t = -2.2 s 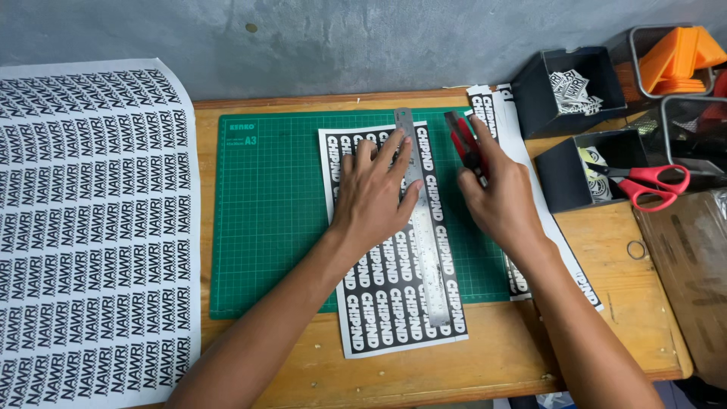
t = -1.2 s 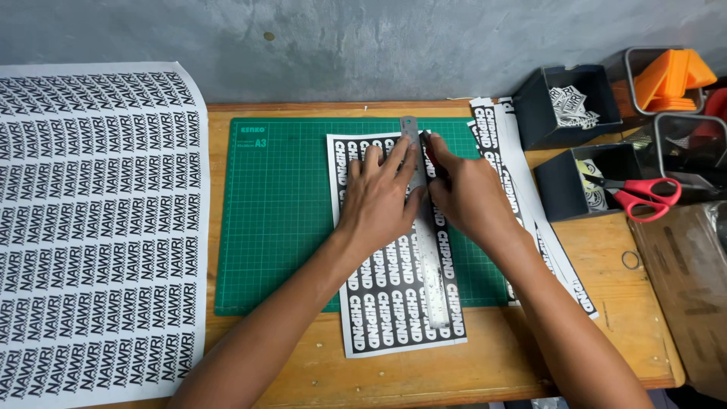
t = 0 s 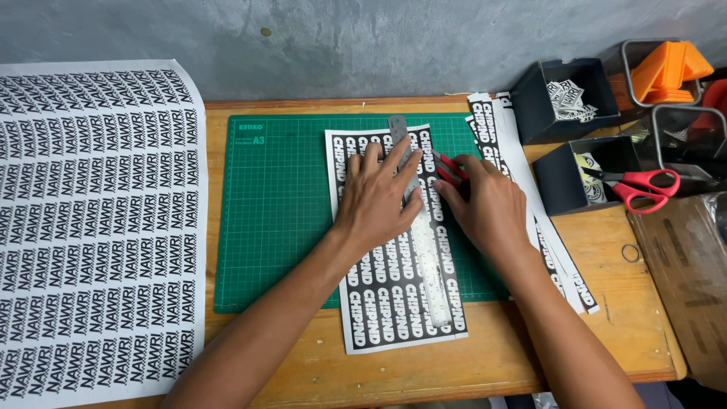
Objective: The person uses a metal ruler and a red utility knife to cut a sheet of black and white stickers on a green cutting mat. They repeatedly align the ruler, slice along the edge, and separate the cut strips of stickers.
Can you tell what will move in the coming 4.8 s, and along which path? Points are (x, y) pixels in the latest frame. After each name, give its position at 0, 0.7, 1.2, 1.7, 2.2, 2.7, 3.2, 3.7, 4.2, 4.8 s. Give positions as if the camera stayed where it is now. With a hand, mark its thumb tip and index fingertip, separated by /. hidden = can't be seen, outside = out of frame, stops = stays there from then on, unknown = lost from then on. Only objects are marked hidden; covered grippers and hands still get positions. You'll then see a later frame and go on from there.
red utility knife: (451, 170) (456, 169) (455, 155) (458, 160) (444, 170) (439, 174) (441, 173) (439, 172) (439, 175) (436, 178)
narrow CHIPND sticker strip: (445, 229) (428, 230) (448, 229) (446, 228) (439, 222) (435, 226) (435, 224) (436, 225) (438, 227) (439, 232)
left hand: (416, 191)/(421, 154) (415, 191)/(419, 151) (415, 190)/(421, 152) (407, 161)/(409, 137) (386, 139)/(391, 149) (377, 132)/(386, 139) (377, 141)/(386, 138) (377, 140)/(380, 139) (370, 136)/(383, 137) (378, 143)/(381, 132)
right hand: (441, 185)/(457, 164) (443, 173)/(457, 169) (435, 168)/(454, 144) (437, 171)/(454, 143) (428, 188)/(439, 157) (424, 193)/(433, 161) (426, 190)/(434, 159) (423, 193)/(431, 159) (423, 197)/(431, 159) (424, 199)/(428, 165)

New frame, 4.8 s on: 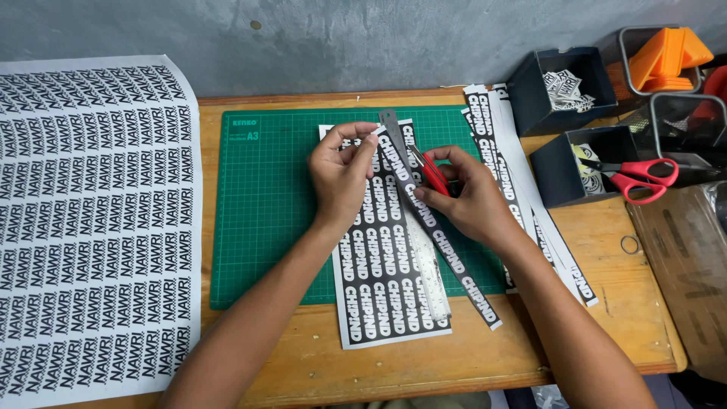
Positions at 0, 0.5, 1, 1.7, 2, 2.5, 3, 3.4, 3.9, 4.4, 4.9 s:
red utility knife: (432, 173) (433, 173) (436, 172) (486, 152) (454, 177) (486, 166) (493, 168) (492, 168) (510, 158) (457, 167) (446, 181)
metal ruler: (413, 214) (413, 214) (413, 214) (414, 211) (423, 204) (423, 202) (424, 201) (423, 202) (423, 202) (423, 203) (439, 198)
black and white CHIPND sticker sheet: (383, 231) (383, 231) (383, 231) (383, 233) (389, 226) (390, 223) (390, 223) (390, 223) (390, 223) (390, 223) (409, 217)
narrow CHIPND sticker strip: (435, 227) (435, 229) (438, 229) (465, 188) (465, 184) (484, 207) (493, 207) (500, 204) (494, 194) (493, 187) (493, 187)
left hand: (372, 138)/(374, 127) (368, 129)/(371, 118) (376, 132)/(378, 120) (416, 207)/(395, 146) (427, 197)/(406, 138) (470, 253)/(450, 228) (485, 272)/(486, 242) (487, 273)/(487, 241) (494, 289)/(496, 245) (420, 223)/(396, 149) (443, 214)/(425, 157)
right hand: (420, 194)/(423, 159) (421, 193)/(424, 159) (425, 190)/(428, 156) (480, 175)/(494, 141) (454, 203)/(455, 164) (482, 191)/(491, 157) (491, 194)/(504, 163) (498, 193)/(508, 164) (513, 184)/(523, 153) (451, 185)/(461, 158) (441, 206)/(448, 172)

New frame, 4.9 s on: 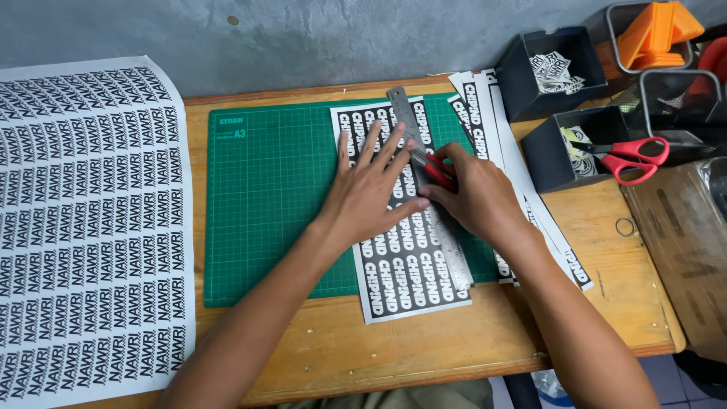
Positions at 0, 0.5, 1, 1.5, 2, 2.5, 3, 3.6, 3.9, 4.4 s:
red utility knife: (435, 170) (447, 162) (438, 161) (430, 169) (426, 174) stops
metal ruler: (429, 187) (419, 189) stops
left hand: (432, 203)/(413, 146) (429, 208)/(407, 148) (423, 209)/(402, 133) (423, 207)/(400, 132) (425, 215)/(404, 119) (424, 209)/(402, 116) (427, 206)/(403, 112) (427, 207)/(405, 111) (428, 207)/(404, 112) (428, 210)/(406, 118)
right hand: (431, 195)/(437, 161) (443, 183)/(451, 152) (431, 178)/(435, 144) (428, 186)/(424, 143) stops

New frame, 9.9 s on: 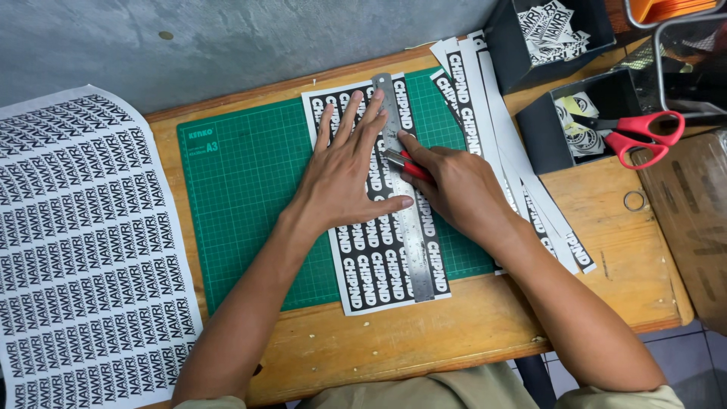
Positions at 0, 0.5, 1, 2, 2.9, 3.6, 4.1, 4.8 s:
red utility knife: (411, 168) (412, 167) (411, 167) (410, 167) (409, 166) (410, 170) (409, 168) (434, 141)
right hand: (411, 180)/(401, 139) (411, 179)/(401, 136) (412, 181)/(401, 136) (411, 179)/(400, 137) (413, 181)/(399, 134) (410, 181)/(399, 138) (407, 181)/(400, 140) (423, 169)/(428, 116)

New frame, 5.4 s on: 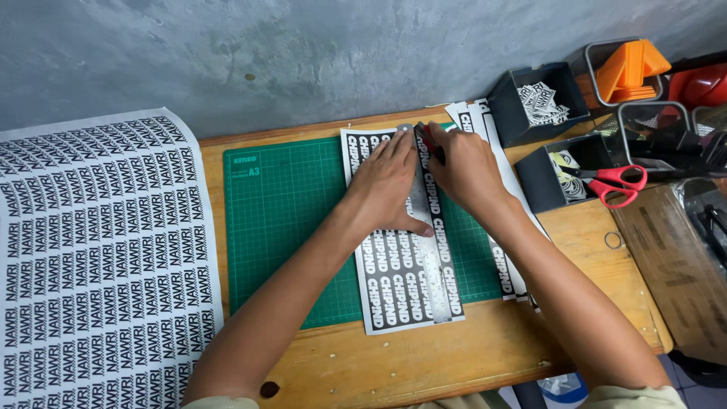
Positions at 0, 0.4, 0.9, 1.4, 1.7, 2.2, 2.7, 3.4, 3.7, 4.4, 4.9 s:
red utility knife: (431, 142) (427, 140) (424, 141) (426, 143) (427, 154) (430, 183) (437, 220) (446, 262) (445, 257) (445, 271) (452, 306)
left hand: (436, 241)/(413, 152) (436, 240)/(413, 153) (435, 239)/(414, 153) (436, 238)/(413, 154) (437, 240)/(414, 155) (435, 244)/(415, 152) (437, 242)/(413, 152) (436, 239)/(412, 155) (427, 236)/(421, 204) (431, 267)/(418, 217) (435, 270)/(422, 225)
right hand: (438, 160)/(430, 130) (436, 160)/(428, 128) (433, 161)/(428, 134) (434, 162)/(429, 140) (438, 170)/(433, 149) (446, 200)/(435, 169) (453, 242)/(442, 204) (464, 292)/(450, 249) (465, 292)/(451, 249) (466, 313)/(453, 270) (469, 347)/(462, 301)

